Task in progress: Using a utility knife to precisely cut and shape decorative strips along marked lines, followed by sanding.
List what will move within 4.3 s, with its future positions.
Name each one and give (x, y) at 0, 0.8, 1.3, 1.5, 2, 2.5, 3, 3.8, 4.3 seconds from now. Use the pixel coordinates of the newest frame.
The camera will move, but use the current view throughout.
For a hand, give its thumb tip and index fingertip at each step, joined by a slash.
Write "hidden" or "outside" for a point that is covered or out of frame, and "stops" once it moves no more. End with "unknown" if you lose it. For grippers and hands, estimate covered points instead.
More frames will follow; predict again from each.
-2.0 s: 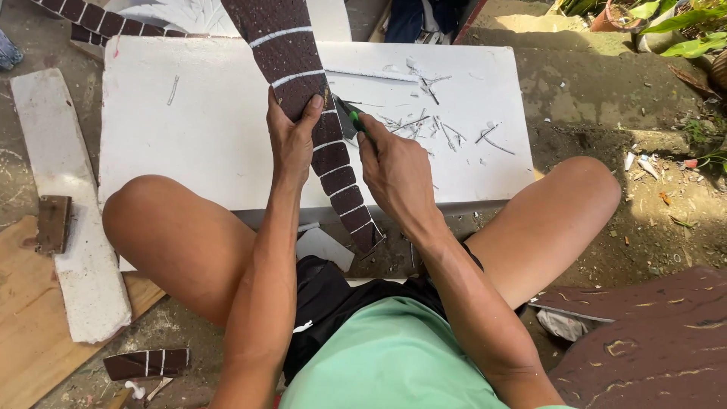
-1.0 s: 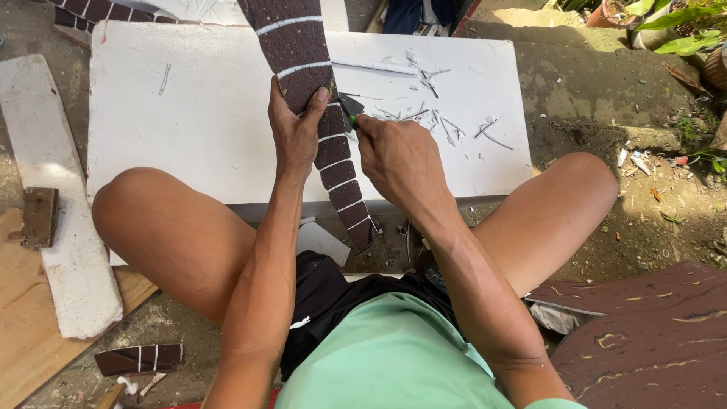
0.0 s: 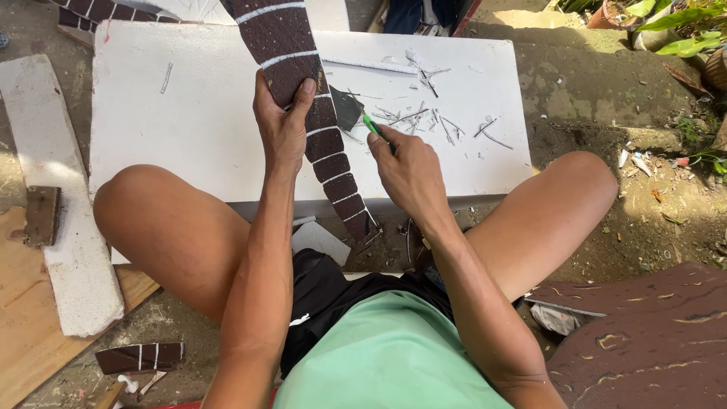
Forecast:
long tapered brown foam strip with white stripes: (290, 69) (291, 74) (287, 73) (289, 73) (292, 71) (292, 88) (297, 97) (303, 101) (303, 99)
green-handled utility knife: (368, 122) (345, 124) (342, 120) (338, 115) (336, 105) (369, 98) (340, 87) (338, 93) (334, 92)
left hand: (311, 86)/(295, 69) (309, 88)/(296, 73) (307, 87)/(291, 67) (308, 88)/(292, 67) (311, 88)/(295, 69) (305, 79)/(287, 67) (302, 80)/(292, 65) (311, 86)/(303, 78) (313, 86)/(305, 80)
right hand: (374, 138)/(375, 135) (350, 134)/(353, 136) (348, 128)/(348, 131) (344, 124)/(346, 127) (340, 115)/(345, 124) (373, 122)/(373, 99) (348, 108)/(345, 85) (351, 101)/(345, 97) (345, 98)/(342, 98)

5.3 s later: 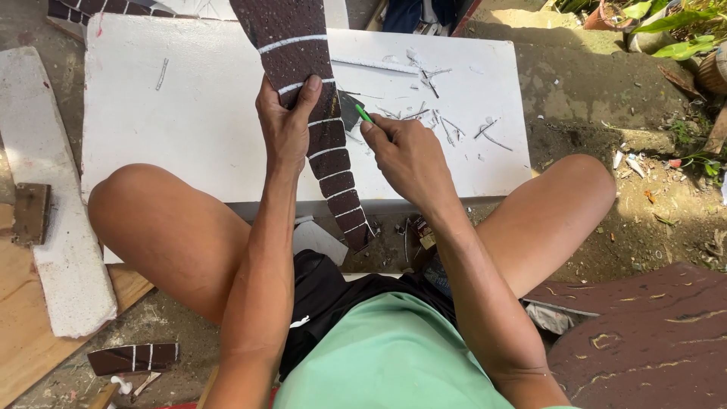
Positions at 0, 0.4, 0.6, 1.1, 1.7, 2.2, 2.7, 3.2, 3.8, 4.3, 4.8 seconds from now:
long tapered brown foam strip with white stripes: (310, 99) (312, 99) (311, 98) (311, 97) (311, 99) (294, 93) (303, 99) stops
green-handled utility knife: (361, 111) (355, 110) (354, 113) (347, 104) (344, 98) (394, 105) (352, 72) (345, 96) (348, 112) (342, 107) (377, 79)
left hand: (317, 84)/(310, 73) (317, 85)/(310, 72) (317, 84)/(310, 75) (315, 84)/(308, 74) (319, 85)/(310, 73) (299, 70)/(291, 73) (309, 75)/(298, 74) (311, 74)/(301, 75) (309, 73)/(298, 79) (309, 76)/(299, 78) (313, 79)/(302, 73)
right hand: (365, 124)/(366, 127) (359, 120)/(362, 128) (360, 126)/(362, 131) (351, 114)/(350, 126) (346, 108)/(351, 122) (399, 128)/(404, 113) (361, 93)/(356, 70) (355, 115)/(348, 97) (360, 128)/(352, 117) (353, 121)/(344, 110) (368, 99)/(359, 96)

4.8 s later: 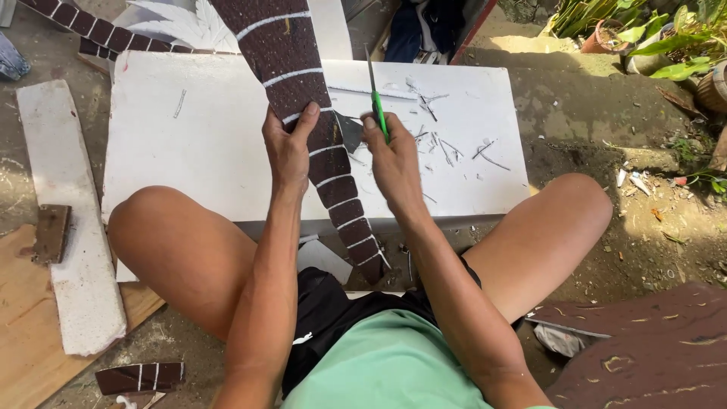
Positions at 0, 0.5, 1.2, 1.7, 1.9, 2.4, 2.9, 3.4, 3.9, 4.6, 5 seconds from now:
long tapered brown foam strip with white stripes: (309, 125) (306, 110) (339, 99) (336, 104) (341, 104) (341, 106) (341, 107) (343, 108) (346, 106) stops
green-handled utility knife: (376, 102) (346, 87) (458, 75) (436, 114) (397, 105) (376, 98) (384, 105) (398, 112) (398, 100) (392, 89) (376, 104)
left hand: (316, 104)/(307, 99) (287, 105)/(275, 99) (300, 98)/(297, 101) (299, 104)/(292, 106) (304, 106)/(293, 107) (313, 106)/(298, 103) (313, 111)/(299, 107) (314, 111)/(299, 105) (316, 110)/(300, 104) (324, 113)/(310, 104) (323, 113)/(310, 104)
right hand: (368, 120)/(359, 118) (344, 108)/(342, 80) (452, 94)/(447, 82) (436, 132)/(434, 116) (406, 123)/(402, 103) (399, 116)/(383, 97) (413, 129)/(393, 105) (419, 128)/(408, 114) (413, 117)/(405, 98) (399, 102)/(399, 91) (390, 114)/(385, 105)

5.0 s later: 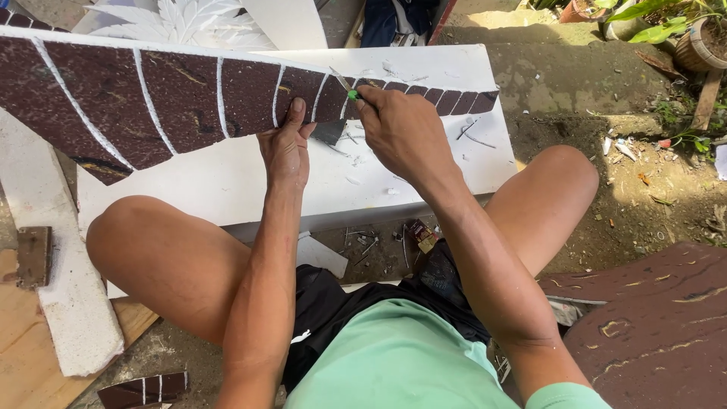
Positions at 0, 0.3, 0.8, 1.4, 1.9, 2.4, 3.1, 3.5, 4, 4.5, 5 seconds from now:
long tapered brown foam strip with white stripes: (329, 99) (327, 99) (325, 100) (326, 93) (321, 93) (321, 92) (327, 104) (337, 101) (303, 96) stops
green-handled utility knife: (352, 93) (348, 96) (342, 97) (354, 67) (343, 77) (337, 82) (388, 32) (367, 64) (304, 71) (306, 76) (311, 77)
left hand: (300, 106)/(287, 98) (300, 107)/(284, 98) (304, 104)/(286, 96) (299, 105)/(289, 98) (295, 105)/(287, 99) (296, 104)/(286, 97) (289, 100)/(288, 97) (272, 97)/(261, 94) (287, 104)/(263, 85) (288, 104)/(261, 86) (289, 105)/(267, 89)
right hand: (367, 103)/(361, 93) (360, 106)/(357, 97) (355, 110)/(351, 101) (366, 83)/(358, 67) (365, 101)/(342, 69) (362, 103)/(342, 73) (394, 49)/(391, 54) (374, 78)/(370, 71) (324, 85)/(314, 64) (342, 93)/(317, 61) (342, 95)/(319, 63)

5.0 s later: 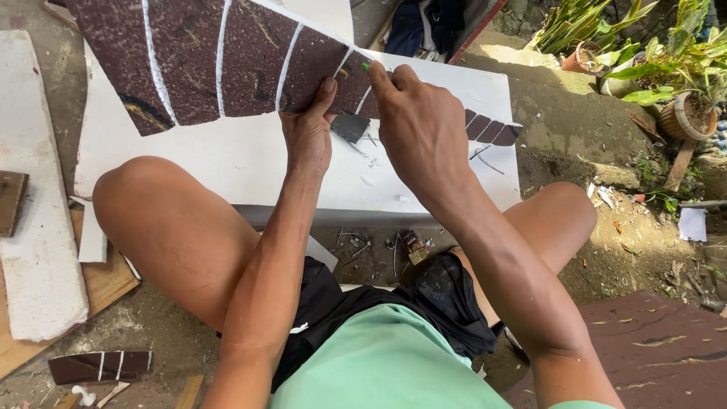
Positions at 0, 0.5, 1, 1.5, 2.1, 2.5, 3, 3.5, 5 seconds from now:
long tapered brown foam strip with white stripes: (346, 83) (350, 84) (352, 85) (353, 89) (349, 89) (382, 96) (389, 105) (382, 104) (381, 107)
green-handled utility knife: (366, 66) (399, 63) (384, 75) (376, 74) (362, 63) (439, 49) (438, 58) (372, 57) (369, 53)
left hand: (332, 90)/(312, 70) (330, 92)/(312, 72) (333, 93)/(311, 69) (334, 96)/(317, 74) (335, 99)/(312, 72) (322, 89)/(326, 82) (324, 99)/(313, 88) (325, 93)/(311, 78) (333, 98)/(316, 80)
right hand: (393, 90)/(378, 54) (415, 75)/(413, 72) (392, 85)/(396, 93) (385, 82)/(387, 106) (370, 71)/(376, 97) (436, 67)/(440, 60) (441, 77)/(446, 64) (389, 72)/(381, 47) (396, 73)/(383, 46)

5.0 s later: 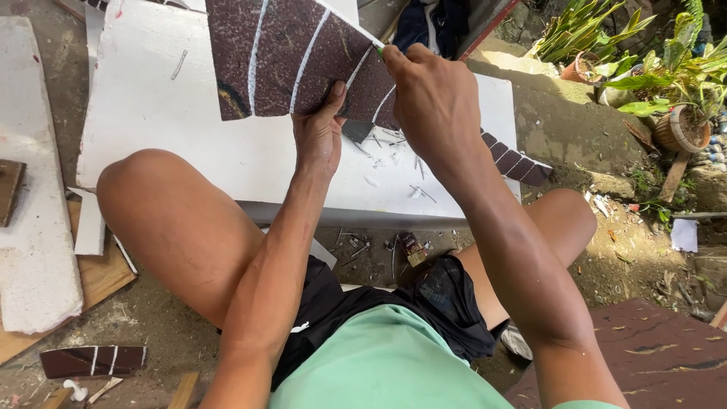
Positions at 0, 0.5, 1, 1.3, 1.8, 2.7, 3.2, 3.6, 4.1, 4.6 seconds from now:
long tapered brown foam strip with white stripes: (389, 105) (396, 102) (395, 101) (393, 100) (400, 105) (441, 119) (440, 97) stops
green-handled utility knife: (381, 50) (427, 50) (400, 68) (397, 73) (459, 15) (469, 80) (405, 104) (394, 107) (385, 99) (379, 95)
left hand: (342, 94)/(325, 76) (341, 94)/(328, 80) (340, 96)/(326, 79) (341, 95)/(323, 76) (336, 93)/(331, 82) (332, 100)/(307, 63) (337, 108)/(331, 97) (334, 111)/(327, 97) (334, 111)/(326, 96) (337, 110)/(331, 101)
right hand: (406, 71)/(395, 44) (436, 73)/(438, 64) (410, 79)/(417, 83) (408, 84)/(415, 83) (463, 29)/(469, 26) (466, 96)/(471, 80) (413, 118)/(397, 115) (404, 120)/(394, 119) (396, 112)/(387, 109) (391, 105)/(379, 105)

